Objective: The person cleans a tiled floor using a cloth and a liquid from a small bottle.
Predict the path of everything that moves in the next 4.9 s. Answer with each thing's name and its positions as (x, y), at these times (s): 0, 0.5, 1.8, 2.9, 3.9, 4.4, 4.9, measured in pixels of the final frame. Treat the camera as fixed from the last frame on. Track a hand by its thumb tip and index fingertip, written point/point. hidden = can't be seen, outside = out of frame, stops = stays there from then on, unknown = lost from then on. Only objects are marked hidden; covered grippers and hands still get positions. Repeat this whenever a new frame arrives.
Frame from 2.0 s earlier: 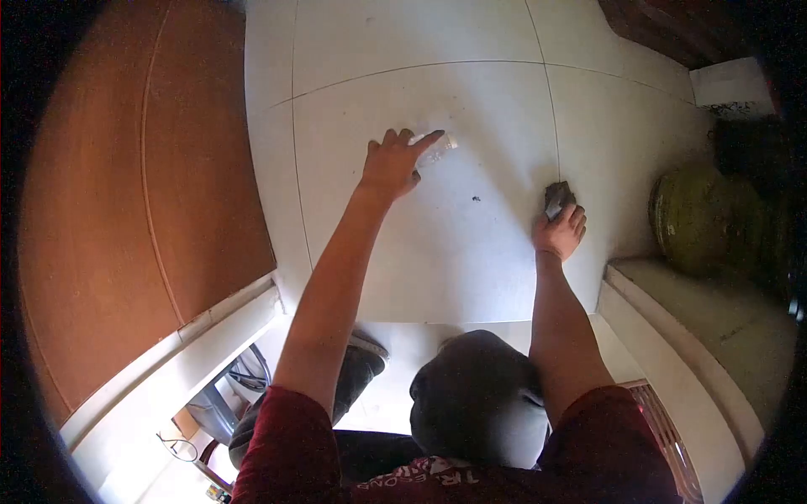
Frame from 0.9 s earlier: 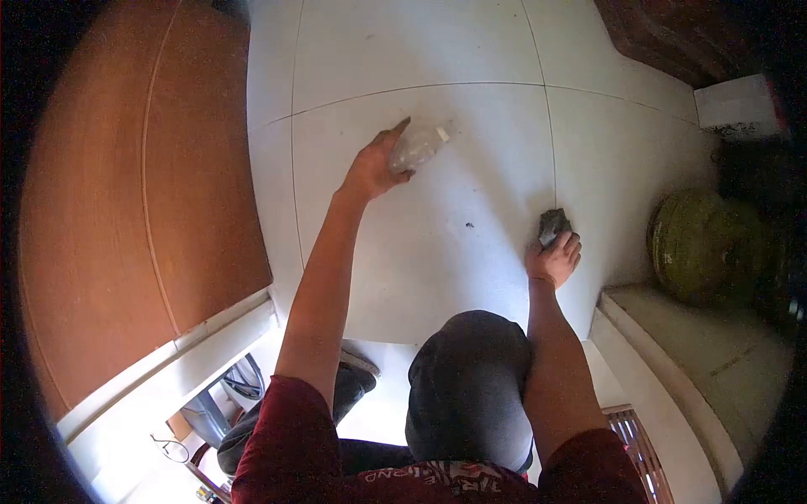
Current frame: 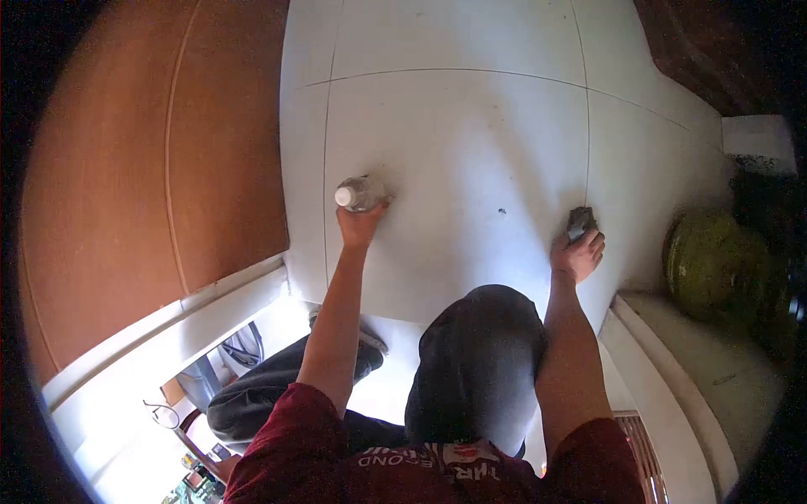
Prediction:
clear plastic bottle with white cap: (361, 194) (348, 197) (373, 192) (376, 189) (527, 293) (448, 300) (454, 314)
dark grey cloth: (580, 223) (583, 222) (468, 286) (461, 268) (518, 363) (564, 278) (551, 278)
left hand: (387, 201)/(366, 181) (378, 196)/(343, 181) (396, 194)/(356, 166) (401, 194)/(362, 169) (522, 313)/(534, 269) (455, 318)/(452, 272) (462, 332)/(461, 287)
right hand: (566, 235)/(590, 232) (570, 232)/(590, 231) (499, 313)/(508, 280) (477, 269)/(487, 260) (535, 365)/(530, 355) (541, 289)/(556, 262) (531, 286)/(541, 270)

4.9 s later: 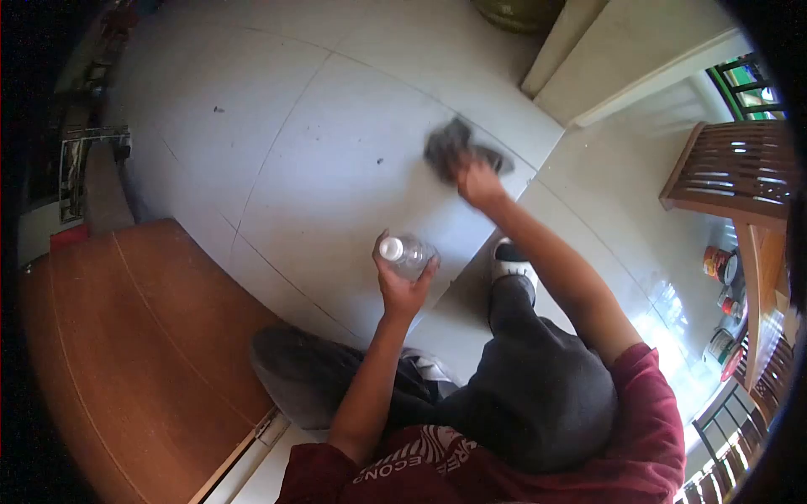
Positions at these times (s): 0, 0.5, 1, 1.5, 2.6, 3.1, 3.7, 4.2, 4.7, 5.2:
clear plastic bottle with white cap: (407, 256) (400, 256) (319, 250) (325, 253) (329, 249) stops
dark grey cloth: (462, 150) (458, 101) (461, 178) (482, 218) (414, 168) stops
left hand: (434, 260)/(385, 234) (427, 259)/(383, 236) (336, 234)/(298, 249) (346, 239)/(317, 251) (349, 237)/(309, 243) stops
right hand: (459, 173)/(450, 156) (456, 128)/(442, 111) (474, 198)/(455, 176) (489, 193)/(474, 193) (377, 165)/(409, 143) (379, 163)/(412, 145) (389, 157)/(412, 141) (378, 163)/(413, 146) (393, 158)/(411, 145) (386, 161)/(411, 145)

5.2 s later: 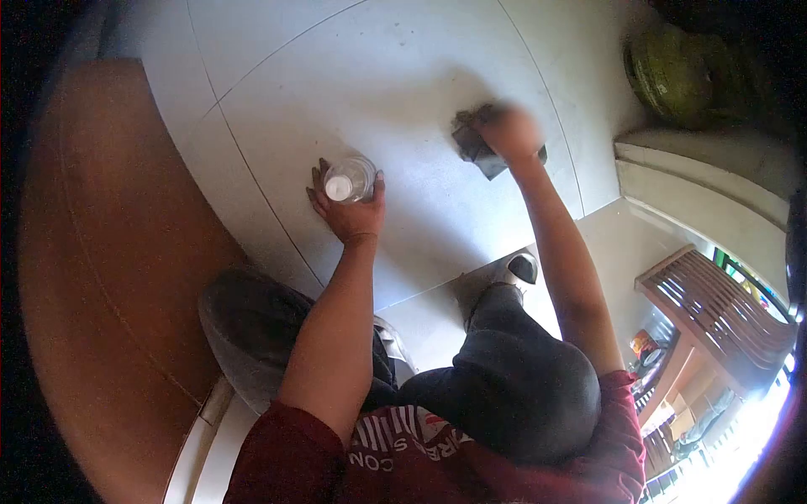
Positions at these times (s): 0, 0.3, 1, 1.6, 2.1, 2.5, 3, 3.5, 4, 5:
dark grey cloth: (488, 142) (488, 144) (486, 146) (489, 144) (527, 169) (515, 215) (458, 113) (472, 136) (492, 94) (445, 126)
right hand: (471, 121)/(502, 122) (475, 124)/(503, 120) (466, 120)/(499, 121) (470, 118)/(500, 120) (543, 145)/(527, 139) (578, 215)/(524, 181) (434, 141)/(435, 105) (468, 155)/(463, 121) (483, 131)/(479, 114) (439, 153)/(434, 117)

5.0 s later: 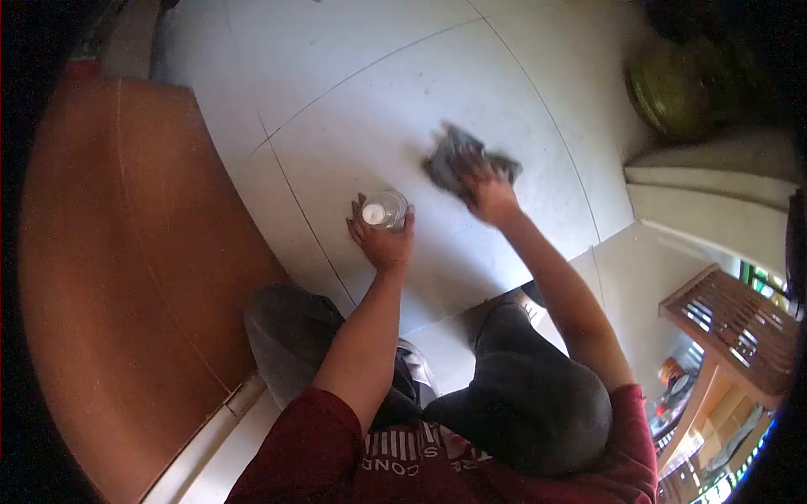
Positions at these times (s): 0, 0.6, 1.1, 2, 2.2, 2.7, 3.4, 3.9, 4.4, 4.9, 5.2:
clear plastic bottle with white cap: (383, 210) (342, 156) (346, 161) (326, 102) (328, 108) (333, 114) (341, 123) (336, 126) (361, 5) outside outside
dark grey cloth: (465, 164) (432, 87) (425, 71) (403, 29) (403, 20) outside outside outside (455, 46) stops
left hand: (410, 211)/(362, 199) (369, 153)/(329, 146) (371, 155)/(331, 145) (350, 99)/(311, 93) (348, 103)/(310, 97) (354, 103)/(314, 98) (364, 113)/(323, 103) (349, 122)/(337, 114) (371, 14)/outside outside outside
right hand: (462, 188)/(456, 156) (414, 112)/(415, 75) (432, 97)/(418, 70) (383, 46)/(391, 23) (395, 30)/(401, 15) (431, 1)/outside outside (388, 1)/outside (438, 64)/(442, 48) (432, 67)/(438, 48) (432, 68)/(437, 47)

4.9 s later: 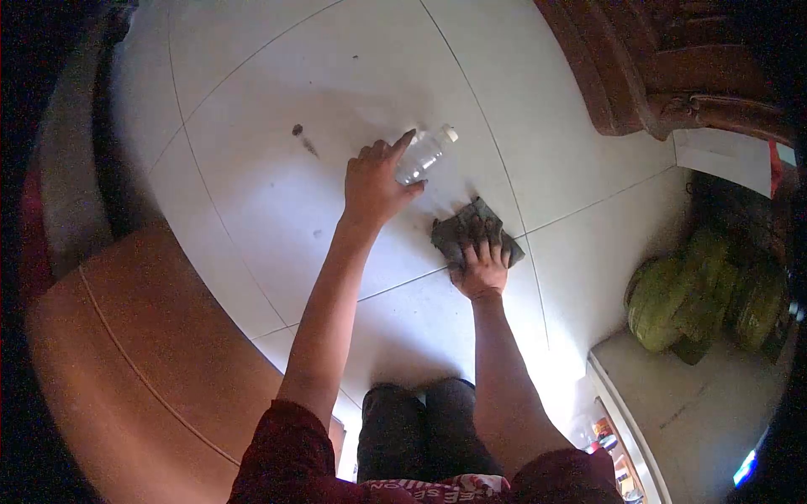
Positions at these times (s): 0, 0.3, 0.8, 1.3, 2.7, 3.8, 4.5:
clear plastic bottle with white cap: (422, 155) (429, 145) (392, 176) (347, 323) (370, 330) stops
dark grey cloth: (474, 236) (475, 236) (475, 235) (474, 234) (446, 259) (457, 131) (460, 190)
left hand: (416, 184)/(408, 133) (421, 176)/(415, 125) (404, 194)/(372, 156) (364, 315)/(334, 298) (353, 304)/(346, 285) stops
right hand: (452, 264)/(461, 233) (451, 263)/(461, 233) (453, 265)/(462, 232) (455, 259)/(463, 228) (472, 276)/(465, 247) (454, 172)/(453, 131) (460, 213)/(457, 182)

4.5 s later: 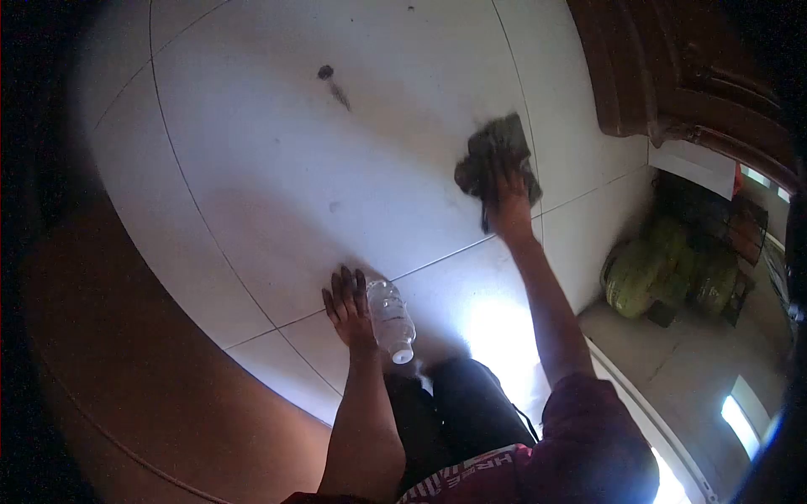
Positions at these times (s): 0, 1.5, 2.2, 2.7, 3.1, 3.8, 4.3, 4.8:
clear plastic bottle with white cap: (391, 321) (386, 316) (326, 150) (295, 121) (302, 127) (297, 132) (301, 116) (349, 45)
dark grey cloth: (497, 165) (512, 143) (508, 140) stops
left hand: (356, 291)/(357, 269) (377, 298)/(357, 272) (323, 184)/(318, 127) (284, 160)/(291, 92) (295, 158)/(294, 98) (300, 168)/(282, 114) (299, 148)/(281, 94) (348, 78)/(330, 24)
right hand: (493, 188)/(495, 156) (490, 163)/(516, 135) (485, 162)/(510, 134) (484, 165)/(509, 133) (486, 159)/(510, 130) (484, 161)/(508, 135) stops

